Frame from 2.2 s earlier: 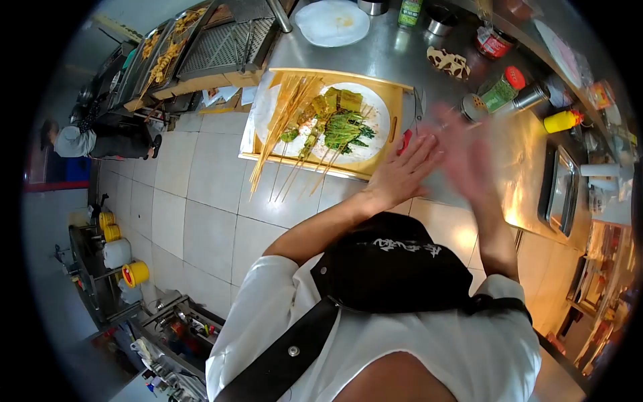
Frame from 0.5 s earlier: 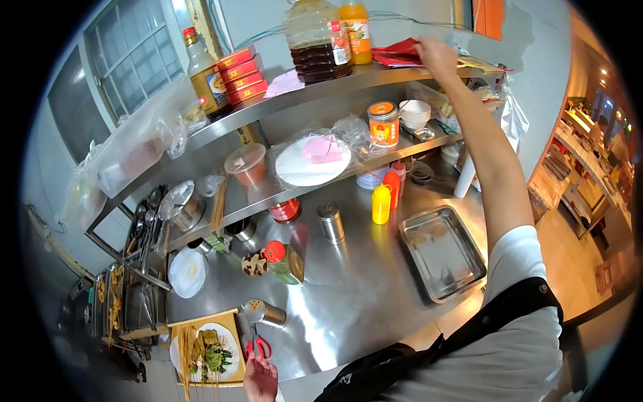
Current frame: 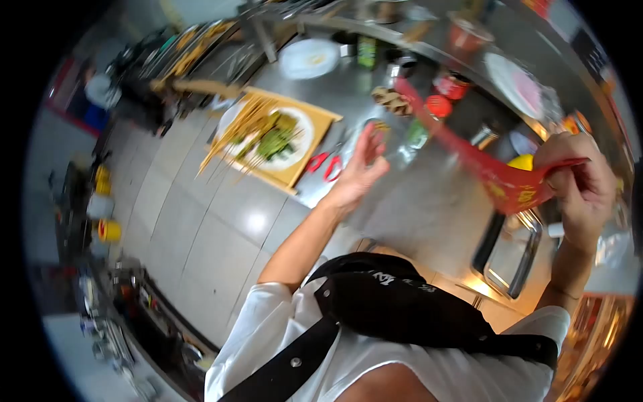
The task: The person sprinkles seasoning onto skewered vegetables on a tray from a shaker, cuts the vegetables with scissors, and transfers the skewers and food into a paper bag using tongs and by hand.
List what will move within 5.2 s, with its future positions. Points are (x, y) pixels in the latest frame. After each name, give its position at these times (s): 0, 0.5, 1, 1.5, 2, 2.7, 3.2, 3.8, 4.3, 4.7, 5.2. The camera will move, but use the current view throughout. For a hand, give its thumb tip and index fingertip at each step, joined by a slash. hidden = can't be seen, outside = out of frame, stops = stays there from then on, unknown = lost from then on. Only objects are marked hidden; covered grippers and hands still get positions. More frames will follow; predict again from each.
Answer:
red printed paper bag: (497, 173) (253, 200) (197, 266) (159, 197) (191, 158) (174, 172) (164, 153) (182, 148) (202, 137) (196, 147) (173, 149)
left hand: (388, 159)/(371, 127) (230, 222)/(233, 220) (186, 244)/(192, 250) (180, 221)/(177, 221) (220, 177)/(216, 174) (131, 167)/(150, 152) (138, 147)/(148, 137) (154, 130)/(160, 124) (143, 137)/(165, 117) (135, 143)/(154, 120) (129, 146)/(146, 137)
right hand: (546, 166)/(545, 154) (309, 137)/(312, 127) (190, 248)/(177, 247) (185, 231)/(186, 226) (211, 173)/(211, 176) (179, 164)/(180, 166) (171, 145)/(174, 147) (174, 147)/(177, 147) (194, 151)/(197, 150) (173, 155)/(176, 153) (177, 149)/(176, 146)

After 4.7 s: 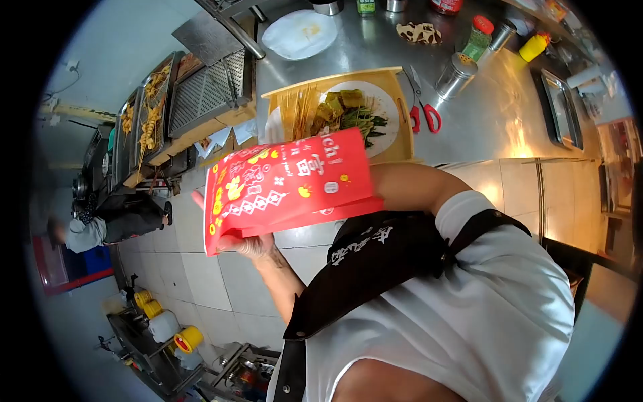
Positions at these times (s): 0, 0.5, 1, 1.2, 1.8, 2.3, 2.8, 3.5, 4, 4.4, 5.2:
red printed paper bag: (289, 187) (228, 220) (222, 207) (223, 207) (226, 202) (241, 182) (249, 178) (262, 166) (262, 171) (259, 179) (268, 159)
bunch of leafy green skewers: (364, 123) (364, 123) (364, 123) (364, 123) (364, 123) (360, 127) (360, 121) (361, 105) (358, 126) (362, 134) (365, 94)
left hand: (218, 249)/(202, 199) (180, 259)/(188, 233) (189, 238)/(206, 212) (190, 238)/(207, 213) (193, 231)/(210, 207) (199, 207)/(223, 185) (205, 201)/(228, 180) (215, 187)/(239, 167) (216, 194)/(241, 171) (212, 200)/(238, 178) (221, 186)/(246, 161)
right hand: (273, 219)/(270, 214) (276, 206)/(267, 205) (285, 185)/(279, 183) (288, 187)/(285, 185) (343, 177)/(347, 170) (369, 167)/(370, 157) (382, 157)/(373, 154) (397, 144)/(388, 137) (377, 165)/(372, 163) (352, 167)/(352, 167) (403, 123)/(405, 125)

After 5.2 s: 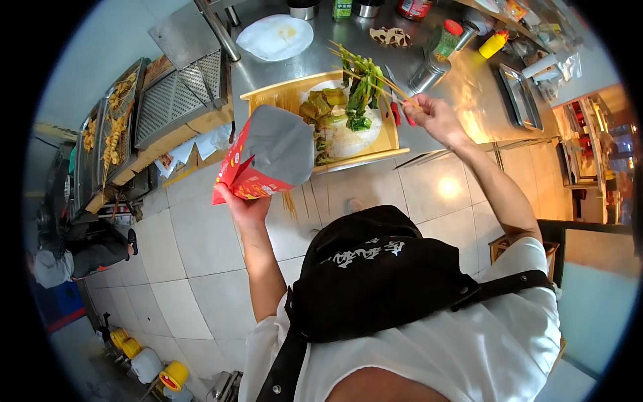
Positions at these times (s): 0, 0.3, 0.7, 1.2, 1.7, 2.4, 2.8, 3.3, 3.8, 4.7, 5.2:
red printed paper bag: (263, 154) (266, 144) (262, 145) (256, 154) (248, 158) (249, 155) (236, 166) (202, 210) (231, 272) (232, 182) (242, 178)
bunch of leafy green skewers: (362, 85) (346, 40) (268, 28) (196, 63) (263, 113) (265, 136) (239, 160) (203, 209) (225, 268) (229, 180) (240, 177)
metal tongs: (201, 88) (201, 88) (201, 88) (201, 88) (201, 88) (201, 88) (201, 88) (201, 88) (201, 88) (376, 98) (382, 108)
left hand: (212, 186)/(236, 158) (217, 179)/(244, 152) (223, 179)/(251, 152) (233, 169)/(258, 147) (225, 183)/(256, 150) (209, 197)/(230, 154) (190, 215)/(203, 182) (183, 265)/(186, 227) (213, 318)/(213, 281) (189, 222)/(205, 191) unknown
right hand: (406, 108)/(406, 111) (429, 56)/(426, 65) outside (323, 13)/(317, 54) (360, 45)/(365, 51) (305, 128)/(295, 120) (352, 45)/(332, 27) (345, 81)/(338, 70) (195, 102)/(198, 85) (401, 109)/(392, 86) (404, 113)/(398, 101)

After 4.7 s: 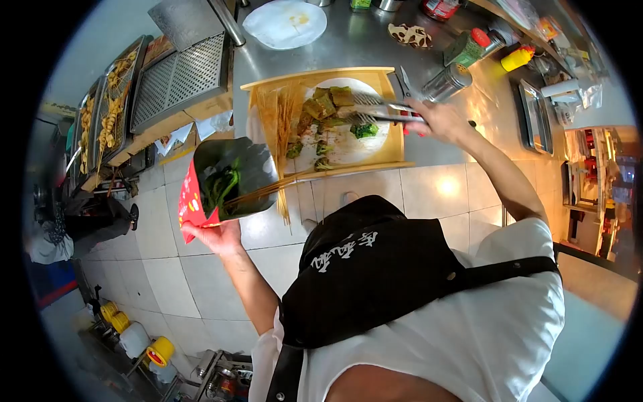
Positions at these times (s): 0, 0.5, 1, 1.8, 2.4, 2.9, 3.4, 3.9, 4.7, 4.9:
red printed paper bag: (225, 186) (235, 184) (247, 182) (257, 146) (258, 161) (232, 180) (214, 190) (225, 197) (247, 165) (246, 166)
bunch of leafy green skewers: (221, 185) (233, 184) (246, 183) (272, 127) (272, 158) (228, 192) (219, 202) (222, 208) (254, 165) (252, 171)
metal tongs: (387, 110) (396, 120) (385, 116) (438, 100) (455, 131) (395, 124) (386, 134) (372, 159) stops
loose green vegetable leaf: (364, 129) (361, 121) (357, 121) (317, 76) (280, 150) (230, 164) (220, 183) (227, 187) hidden hidden
broccoli skewer: (323, 152) (323, 152) (323, 152) (323, 152) (323, 152) (323, 152) (323, 152) (326, 150) (327, 135) (289, 166)
right hand: (412, 127)/(407, 99) (414, 129)/(410, 114) (403, 118)/(396, 109) (471, 83)/(458, 57) (327, 129)/(307, 115) (404, 115)/(408, 91) (376, 139)/(391, 115) (322, 187)/(321, 189) (419, 150)/(406, 137) (384, 151)/(377, 145)

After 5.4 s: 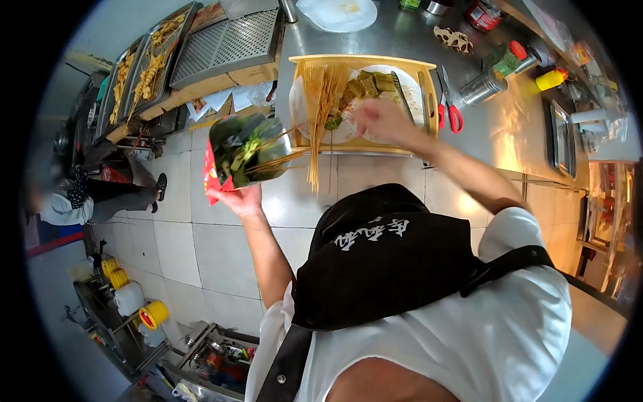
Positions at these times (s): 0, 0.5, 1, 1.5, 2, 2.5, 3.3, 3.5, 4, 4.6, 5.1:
red printed paper bag: (244, 154) (255, 154) (271, 142) (276, 134) (269, 131) (274, 132) (265, 147) stops
bunch of leafy green skewers: (233, 166) (244, 165) (262, 151) (268, 144) (262, 141) (270, 139) (261, 154) stops
broccoli skewer: (248, 151) (258, 151) (274, 140) (280, 134) (273, 130) (279, 129) (268, 143) stops
broccoli skewer: (333, 121) (346, 117) (366, 103) (364, 103) (371, 104) (378, 93) (359, 90) (358, 91) (357, 88) (355, 86) (347, 86)
left hand: (202, 192)/(223, 157) (209, 188)/(235, 154) (220, 170)/(248, 138) (226, 164)/(255, 134) (220, 164)/(245, 133) (224, 164)/(250, 134) (218, 184)/(240, 151) unknown
right hand: (354, 118)/(359, 126) (350, 162)/(350, 163) (402, 144)/(401, 140) (422, 139)/(416, 136) (438, 114)/(437, 117) (437, 110)/(435, 114) (408, 95)/(411, 99) (404, 90)/(407, 95) (403, 87)/(406, 88) (392, 68)/(395, 70) (394, 77)/(396, 77)

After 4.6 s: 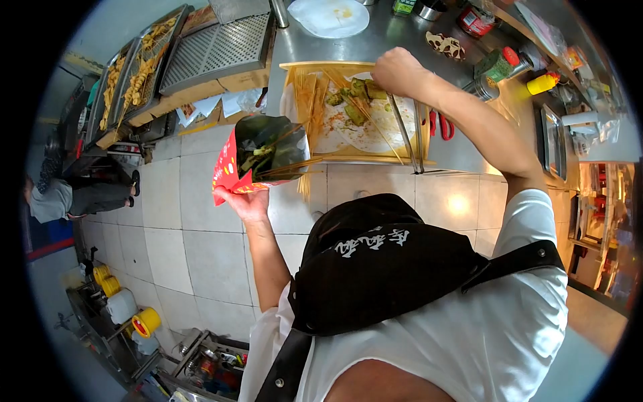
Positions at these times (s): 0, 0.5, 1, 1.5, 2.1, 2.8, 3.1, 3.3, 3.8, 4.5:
red printed paper bag: (256, 159) (257, 160) (262, 138) (259, 147) (261, 141) (264, 129) (256, 135) (252, 140) (262, 149) (262, 154)
bunch of leafy green skewers: (253, 166) (254, 167) (261, 142) (258, 150) (263, 143) (272, 134) (265, 141) (260, 146) (258, 156) (259, 157)
metal tongs: (408, 129) (408, 129) (408, 129) (408, 129) (408, 129) (408, 129) (408, 129) (408, 129) (408, 129) (411, 107)
broccoli skewer: (260, 154) (260, 156) (267, 133) (264, 141) (269, 136) hidden hidden hidden hidden hidden
broccoli skewer: (347, 95) (338, 94) (339, 91) (331, 99) (358, 92) (321, 109) (313, 127) (300, 130) (264, 144) (266, 147)
bunch of bare bamboo skewers: (353, 98) (353, 98) (353, 98) (353, 98) (353, 98) (353, 98) (353, 98) (353, 98) (354, 95) (324, 103)
right hand: (386, 78)/(389, 80) (387, 86)/(389, 86) (371, 71)/(376, 71) (342, 78)/(344, 80) (413, 112)/(401, 103) (432, 95)/(402, 84) (351, 136)/(350, 129) (328, 157)/(328, 151) (378, 141)/(382, 137) (405, 138)/(426, 110)

